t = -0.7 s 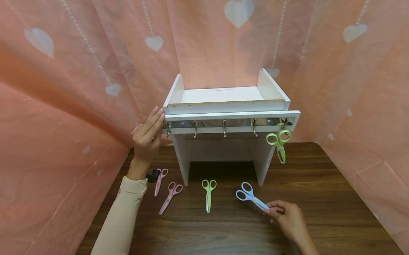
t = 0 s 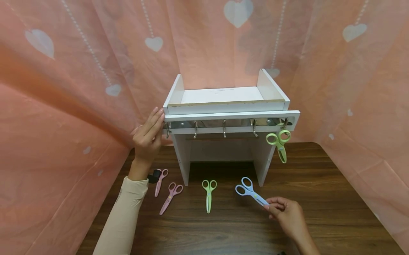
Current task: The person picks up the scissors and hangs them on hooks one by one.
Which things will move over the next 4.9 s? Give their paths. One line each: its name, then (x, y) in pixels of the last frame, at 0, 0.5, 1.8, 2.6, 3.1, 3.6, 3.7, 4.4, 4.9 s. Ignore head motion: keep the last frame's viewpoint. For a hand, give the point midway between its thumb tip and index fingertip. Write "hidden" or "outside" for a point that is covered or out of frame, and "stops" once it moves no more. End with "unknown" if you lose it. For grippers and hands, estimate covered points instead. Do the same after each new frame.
blue scissors: (252, 193) (253, 189) (255, 178) (257, 173) (257, 171) (259, 166) (260, 165) (259, 158) (261, 154)
right hand: (268, 204) (269, 200) (273, 190) (274, 184) (275, 183) (276, 178) (276, 177) (276, 170) (276, 167)

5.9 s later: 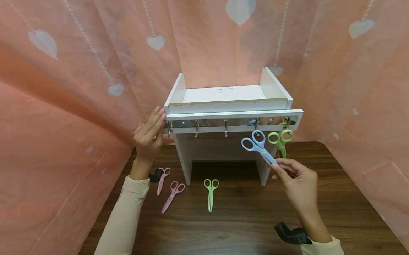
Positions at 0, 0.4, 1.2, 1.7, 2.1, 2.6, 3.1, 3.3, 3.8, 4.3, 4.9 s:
blue scissors: (261, 151) (260, 149) (260, 150) (260, 150) (260, 150) (259, 149) (258, 148) (257, 148) (257, 147) (252, 145) (252, 145)
right hand: (277, 162) (275, 161) (274, 162) (275, 162) (274, 162) (273, 163) (272, 163) (272, 163) (271, 164) (268, 164) (267, 165)

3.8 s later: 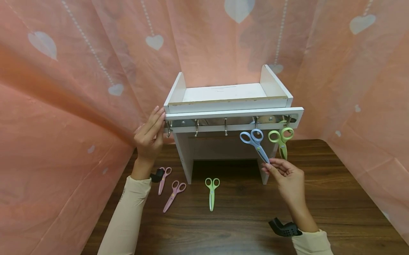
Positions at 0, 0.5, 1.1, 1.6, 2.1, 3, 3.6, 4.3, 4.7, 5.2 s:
right hand: (271, 162) (269, 162) (267, 164) (263, 169) (254, 176) (243, 183) (237, 186) (228, 192) (225, 194) (220, 196)

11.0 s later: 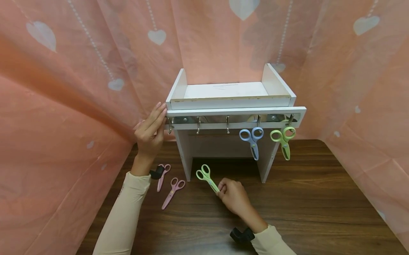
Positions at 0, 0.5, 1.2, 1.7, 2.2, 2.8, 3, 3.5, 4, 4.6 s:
light green scissors: (209, 180) (211, 177) (212, 175) (213, 172) (214, 171) (215, 169) (216, 168) (218, 164) (221, 157) (225, 150)
right hand: (222, 193) (224, 191) (226, 190) (228, 188) (229, 187) (230, 186) (231, 185) (233, 181) (236, 175) (238, 169)

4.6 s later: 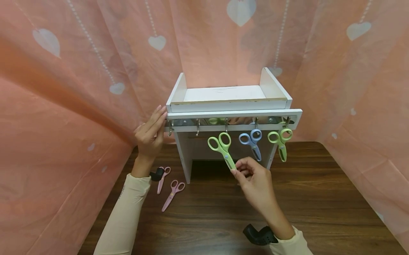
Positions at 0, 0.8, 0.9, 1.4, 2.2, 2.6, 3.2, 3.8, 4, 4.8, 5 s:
right hand: (237, 170) (239, 166) (238, 166) (238, 166) (237, 163) (238, 164) (238, 164) (239, 165) (238, 166) (249, 167) (255, 166)

